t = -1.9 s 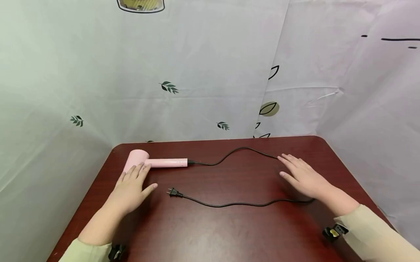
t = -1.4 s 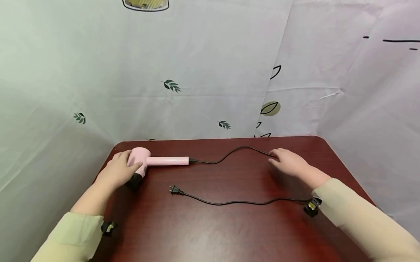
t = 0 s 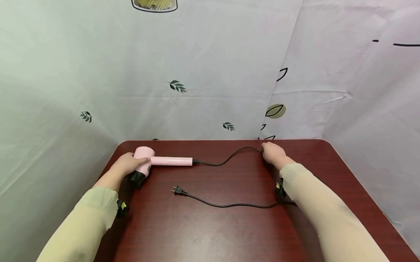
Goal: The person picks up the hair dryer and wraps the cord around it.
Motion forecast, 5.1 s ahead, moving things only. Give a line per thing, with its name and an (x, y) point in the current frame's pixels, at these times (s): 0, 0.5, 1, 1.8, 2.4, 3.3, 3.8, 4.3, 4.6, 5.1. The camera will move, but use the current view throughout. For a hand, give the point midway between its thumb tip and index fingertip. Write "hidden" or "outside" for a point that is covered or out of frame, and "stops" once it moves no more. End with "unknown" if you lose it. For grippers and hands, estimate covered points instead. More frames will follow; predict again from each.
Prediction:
pink hair dryer: (153, 161) (148, 153) (152, 154) (175, 161) (189, 174) (200, 176) (203, 168) (203, 161) (202, 158) (200, 156)
black power cord: (261, 151) (261, 138) (253, 140) (228, 147) (215, 159) (211, 163) (235, 164) (237, 146) (233, 142) (232, 142)
left hand: (135, 158) (128, 151) (133, 150) (159, 154) (174, 164) (183, 167) (185, 164) (183, 160) (181, 158) (179, 158)
right hand: (263, 152) (260, 141) (249, 141) (221, 151) (208, 163) (203, 167) (205, 168) (218, 157) (201, 163) (199, 168)

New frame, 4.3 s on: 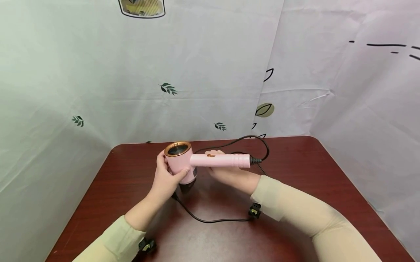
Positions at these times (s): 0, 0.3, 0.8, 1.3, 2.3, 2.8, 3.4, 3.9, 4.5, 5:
pink hair dryer: (195, 160) (193, 157) (192, 155) (190, 155) (187, 167) (193, 175) (197, 182) (199, 185) (201, 188) (204, 190)
black power cord: (226, 144) (223, 140) (222, 140) (242, 163) (208, 176) (206, 186) (217, 197) (219, 200) (220, 202) (225, 195)
left hand: (175, 160) (173, 157) (171, 158) (168, 157) (172, 164) (172, 170) (176, 176) (178, 178) (179, 181) (182, 183)
right hand: (210, 156) (193, 162) (191, 167) (191, 171) (193, 164) (194, 164) (198, 165) stops

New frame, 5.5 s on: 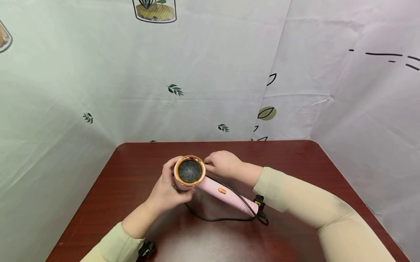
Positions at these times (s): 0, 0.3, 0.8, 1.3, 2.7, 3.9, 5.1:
pink hair dryer: (205, 183) (202, 180) (197, 169) (199, 160) (190, 162) (200, 174) (204, 185)
black power cord: (231, 189) (231, 188) (237, 172) (217, 220) (220, 236) (209, 148) (207, 148)
left hand: (183, 177) (180, 175) (176, 167) (177, 162) (171, 163) (178, 170) (183, 179)
right hand: (200, 169) (199, 171) (200, 174) (192, 167) (196, 166) (207, 156) (203, 157)

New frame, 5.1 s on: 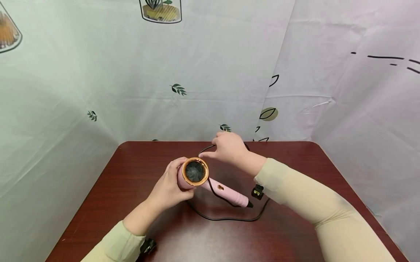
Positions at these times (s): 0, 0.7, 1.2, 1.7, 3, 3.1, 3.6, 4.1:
pink hair dryer: (207, 183) (206, 184) (199, 174) (191, 157) (187, 159) (186, 160) (189, 167) (193, 173)
black power cord: (210, 147) (209, 152) (213, 184) (215, 162) (238, 156) (238, 155) (196, 154) (205, 148)
left hand: (186, 177) (184, 178) (176, 171) (169, 160) (166, 162) (167, 162) (167, 165) (170, 170)
right hand: (206, 157) (203, 161) (199, 169) (191, 174) (189, 167) (189, 166) (196, 159) (203, 158)

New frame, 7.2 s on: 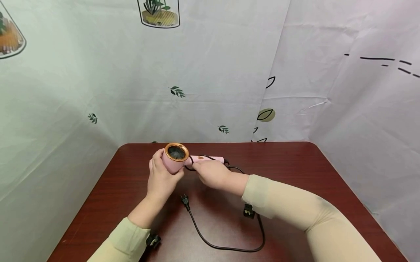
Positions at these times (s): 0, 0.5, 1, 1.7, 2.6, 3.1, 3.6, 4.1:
pink hair dryer: (189, 160) (183, 164) (188, 172) (188, 172) (187, 169) stops
black power cord: (192, 170) (191, 167) (201, 159) (201, 149) (205, 141) (205, 139) (209, 136) (208, 133)
right hand: (193, 172) (193, 168) (197, 166) (199, 154) (203, 143) (203, 141) (207, 141) (208, 137)

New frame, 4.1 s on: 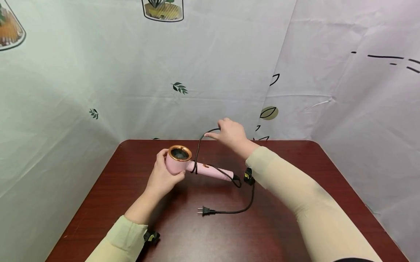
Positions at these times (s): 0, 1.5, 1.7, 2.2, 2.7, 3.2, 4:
pink hair dryer: (190, 166) (191, 159) (188, 153) (179, 145) (176, 147) (179, 152) (186, 165)
black power cord: (211, 130) (217, 152) (214, 141) (194, 162) (194, 164) (196, 154) (206, 151)
left hand: (172, 162) (172, 157) (169, 153) (161, 147) (157, 149) (159, 152) (166, 162)
right hand: (211, 135) (202, 153) (199, 151) (199, 170) (199, 168) (199, 155) (207, 153)

